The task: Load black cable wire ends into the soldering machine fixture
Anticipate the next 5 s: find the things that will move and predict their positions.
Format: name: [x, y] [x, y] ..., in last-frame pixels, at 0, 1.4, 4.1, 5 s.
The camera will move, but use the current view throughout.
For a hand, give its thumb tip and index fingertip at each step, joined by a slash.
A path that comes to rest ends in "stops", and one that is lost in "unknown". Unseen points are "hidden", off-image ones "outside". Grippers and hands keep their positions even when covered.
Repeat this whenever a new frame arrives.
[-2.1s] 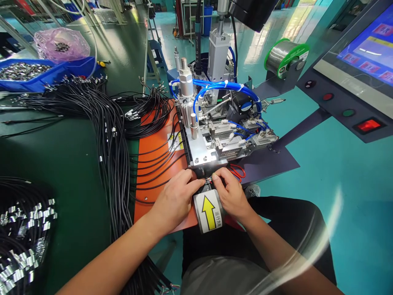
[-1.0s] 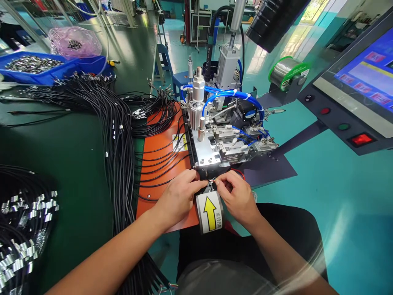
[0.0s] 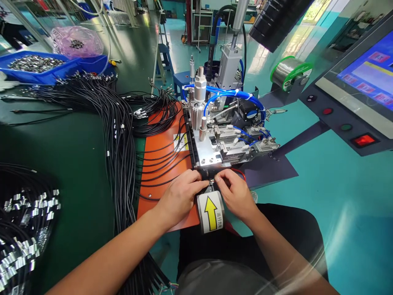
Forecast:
black cable with stripped wire ends: [150, 199] [157, 178] stops
right hand: [218, 177]/[217, 183] [152, 269]/[160, 267] unknown

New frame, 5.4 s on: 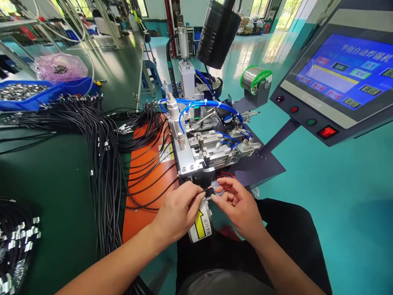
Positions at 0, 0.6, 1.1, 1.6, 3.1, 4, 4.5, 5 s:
red-handled scissors: [225, 175] [225, 175] [225, 175] [225, 175] [225, 175] [225, 175] [223, 181] [228, 199]
left hand: [202, 196]/[203, 201] [204, 197]/[203, 201] [206, 200]/[207, 199] [205, 200]/[208, 200] [204, 199]/[210, 204] stops
right hand: [214, 197]/[217, 183] [219, 189]/[215, 189] [220, 190]/[218, 196] [226, 190]/[220, 188] [228, 194]/[220, 191] [228, 185]/[228, 193] [230, 184]/[226, 181] [225, 205]/[228, 199]

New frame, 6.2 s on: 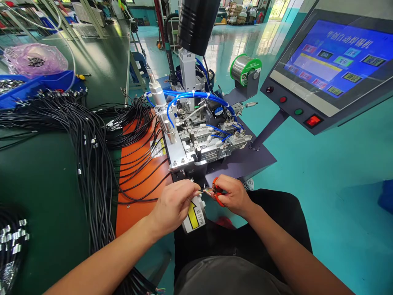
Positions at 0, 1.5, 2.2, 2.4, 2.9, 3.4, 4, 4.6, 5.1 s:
black cable with stripped wire ends: [135, 201] [133, 204] [128, 214] [128, 213] [129, 213] [130, 213] [129, 213] [130, 211] [129, 210]
red-handled scissors: [215, 192] [219, 169] [213, 169] stops
left hand: [196, 193]/[200, 196] [195, 195]/[200, 196] [189, 197]/[191, 199] [189, 197]/[191, 199] [189, 197]/[190, 199] [190, 197]/[191, 199] [189, 197]/[191, 199] [190, 198]/[192, 200] [187, 195]/[192, 199]
right hand: [211, 192]/[220, 196] [222, 172]/[221, 171] [208, 182]/[203, 178] [202, 187]/[196, 183] [203, 188]/[196, 184] [206, 190]/[197, 185] [208, 195]/[195, 183] [209, 194]/[199, 188] [206, 193]/[199, 189]

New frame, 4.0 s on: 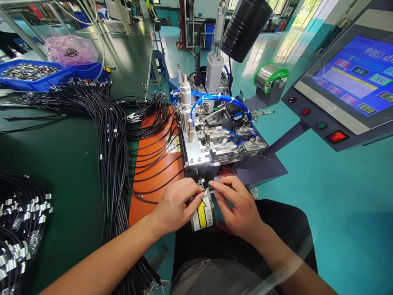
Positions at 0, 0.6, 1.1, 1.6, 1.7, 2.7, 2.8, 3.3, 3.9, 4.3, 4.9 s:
right hand: [220, 196]/[209, 182] [221, 195]/[213, 188] [219, 194]/[213, 189] [209, 188]/[208, 192] [209, 188]/[207, 192] [209, 189]/[209, 188] [209, 189]/[208, 189] [212, 190]/[209, 193] [212, 187]/[213, 193] [211, 188]/[213, 195] [207, 182]/[210, 187]

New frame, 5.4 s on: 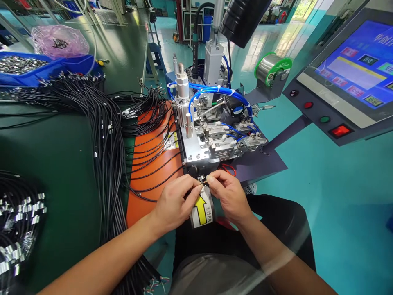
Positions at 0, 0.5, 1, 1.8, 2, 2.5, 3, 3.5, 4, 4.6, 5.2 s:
left hand: [201, 188]/[201, 194] [201, 188]/[203, 191] [195, 182]/[203, 178] [190, 182]/[201, 180] [189, 182]/[200, 180] [189, 182]/[200, 180] [192, 184]/[204, 178] stops

